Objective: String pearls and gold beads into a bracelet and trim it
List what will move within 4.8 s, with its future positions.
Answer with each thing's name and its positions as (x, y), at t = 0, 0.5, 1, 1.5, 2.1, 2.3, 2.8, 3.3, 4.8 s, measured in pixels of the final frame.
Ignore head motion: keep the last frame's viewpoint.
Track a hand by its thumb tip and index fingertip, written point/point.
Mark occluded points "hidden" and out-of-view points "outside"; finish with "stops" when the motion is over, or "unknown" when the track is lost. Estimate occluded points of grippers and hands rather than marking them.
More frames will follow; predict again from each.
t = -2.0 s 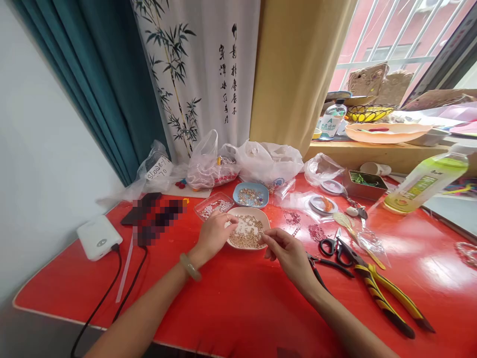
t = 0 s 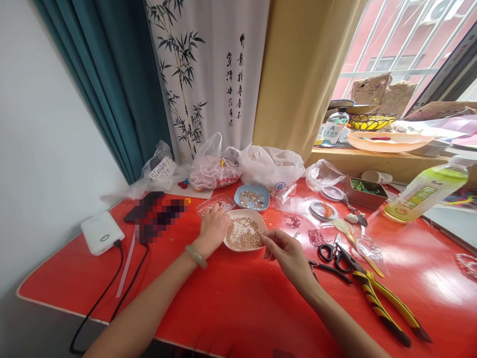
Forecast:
beaded bracelet string: (265, 249) (263, 252) (262, 253) (261, 254) (258, 259) (258, 258) (259, 255) (259, 255) (274, 253)
left hand: (229, 220)/(229, 225) (228, 224)/(228, 230) (227, 221)/(227, 227) (228, 222)/(228, 225) (248, 226)/(246, 224) (249, 228)/(248, 226) (252, 232)/(250, 230) (251, 234)/(250, 231) (241, 234)/(246, 235)
right hand: (262, 236)/(261, 243) (259, 239)/(259, 247) (259, 241)/(258, 248) (257, 239)/(258, 246) (256, 246)/(257, 255) (256, 246)/(257, 256) (256, 247)/(258, 256) (256, 246)/(258, 256) (280, 239)/(274, 238)

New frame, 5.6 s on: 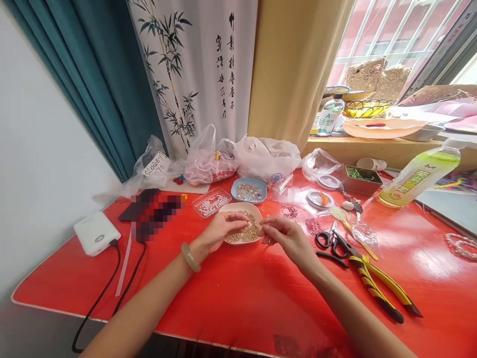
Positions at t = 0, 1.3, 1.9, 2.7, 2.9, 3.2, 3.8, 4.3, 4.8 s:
beaded bracelet string: (267, 243) (256, 249) (256, 249) (259, 243) (262, 242) (264, 242) (282, 233) (285, 231) (269, 244)
left hand: (248, 224)/(249, 221) (250, 229)/(249, 225) (250, 229)/(248, 224) (241, 217)/(240, 214) (223, 209)/(226, 211) (224, 217)/(226, 216) (227, 215)/(228, 215) (225, 212)/(231, 213) (225, 215)/(224, 218)
right hand: (264, 226)/(261, 226) (255, 241)/(256, 247) (256, 242)/(256, 247) (256, 233)/(257, 238) (258, 231)/(259, 235) (258, 229)/(259, 235) (287, 207)/(285, 210) (292, 207)/(289, 210) (267, 227)/(266, 232)

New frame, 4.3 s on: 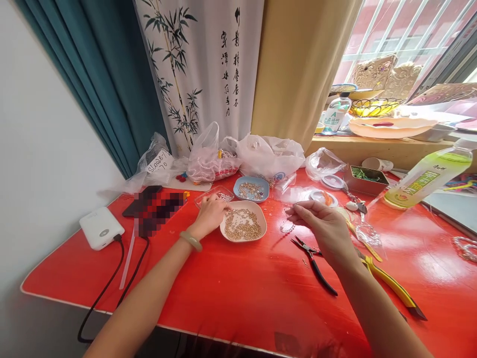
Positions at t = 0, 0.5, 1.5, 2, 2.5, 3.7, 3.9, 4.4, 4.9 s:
beaded bracelet string: (287, 230) (271, 242) (261, 255) (261, 255) (260, 254) (259, 248) (258, 247) (269, 253) (266, 243)
left hand: (227, 210)/(232, 211) (227, 212)/(226, 215) (253, 225)/(251, 221) (253, 227)/(251, 224) (253, 229)/(250, 225) (255, 237)/(253, 232) (256, 235)/(254, 234) (251, 219)/(253, 221) (231, 213)/(236, 212)
right hand: (294, 205)/(292, 209) (269, 225)/(268, 230) (259, 236)/(261, 244) (258, 239)/(261, 246) (259, 238)/(261, 246) (257, 241)/(259, 247) (256, 238)/(257, 243) (258, 235)/(257, 241) (266, 224)/(262, 228)

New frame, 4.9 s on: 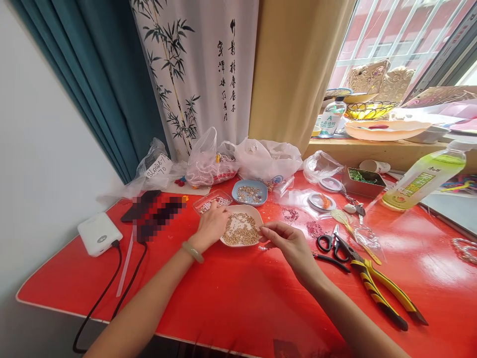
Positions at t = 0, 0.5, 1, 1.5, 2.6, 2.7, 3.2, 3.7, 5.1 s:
beaded bracelet string: (263, 248) (263, 248) (263, 250) (261, 250) (253, 258) (253, 258) (253, 258) (254, 255) (258, 254)
left hand: (229, 218)/(234, 216) (228, 222)/(231, 226) (235, 241)/(237, 233) (240, 226)/(242, 228) (250, 234)/(251, 231) (251, 234)/(251, 232) (250, 235)/(251, 233) (252, 235)/(250, 230) (253, 238)/(250, 230)
right hand: (264, 229)/(260, 232) (262, 230)/(258, 231) (260, 231)/(256, 232) (254, 237)/(253, 237) (250, 248)/(252, 257) (249, 247)/(252, 258) (250, 248)/(253, 256) (252, 248)/(253, 255) (254, 246)/(254, 252)

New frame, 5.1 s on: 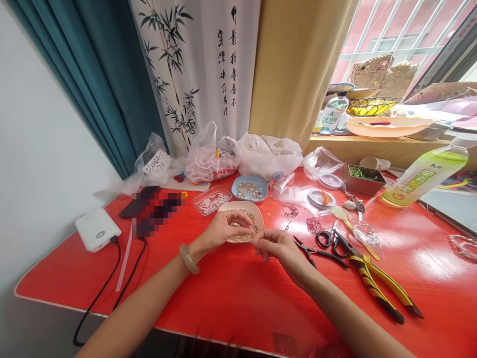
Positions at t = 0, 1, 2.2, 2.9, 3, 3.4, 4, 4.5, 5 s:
beaded bracelet string: (258, 250) (266, 255) (261, 250) (265, 256) (266, 256) (266, 255) (275, 235) (267, 242) (259, 250)
left hand: (254, 233)/(250, 226) (234, 218)/(237, 220) (251, 226)/(250, 223) (254, 232)/(252, 226) (254, 233)/(252, 231) (254, 229)/(252, 231) (244, 237)/(244, 239) (247, 218)/(250, 218) (250, 227)/(255, 225)
right hand: (254, 242)/(254, 248) (252, 234)/(253, 240) (256, 239)/(261, 247) (253, 238)/(255, 245) (253, 238)/(254, 244) (252, 236)/(251, 242) (275, 216)/(270, 216) (262, 227)/(260, 229) (256, 240)/(258, 247)

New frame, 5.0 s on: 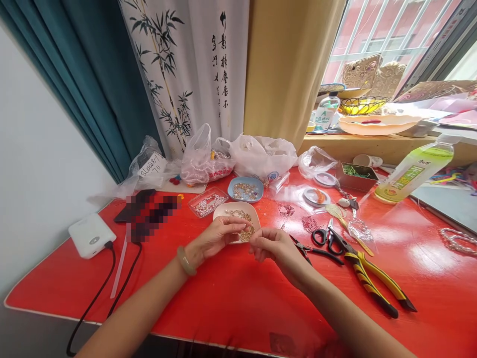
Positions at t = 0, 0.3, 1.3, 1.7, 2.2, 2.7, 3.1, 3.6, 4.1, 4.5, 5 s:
beaded bracelet string: (253, 250) (253, 250) (253, 251) (253, 251) (254, 251) (254, 251) (260, 254) (261, 251) (259, 251) (259, 251) (242, 269)
left hand: (245, 227)/(250, 225) (248, 229)/(251, 226) (245, 228)/(249, 226) (246, 229)/(249, 227) (245, 229)/(249, 226) (246, 231)/(249, 228) (242, 223)/(245, 219) (224, 218)/(228, 223) (223, 218)/(224, 223) (223, 218)/(223, 225) (241, 219)/(242, 217)
right hand: (251, 240)/(252, 247) (250, 242)/(253, 249) (249, 243)/(253, 250) (250, 241)/(253, 248) (251, 242)/(254, 248) (251, 242)/(254, 249) (249, 236)/(252, 241) (252, 229)/(254, 235) (248, 232)/(251, 238) (248, 232)/(250, 238) (236, 254)/(239, 259)

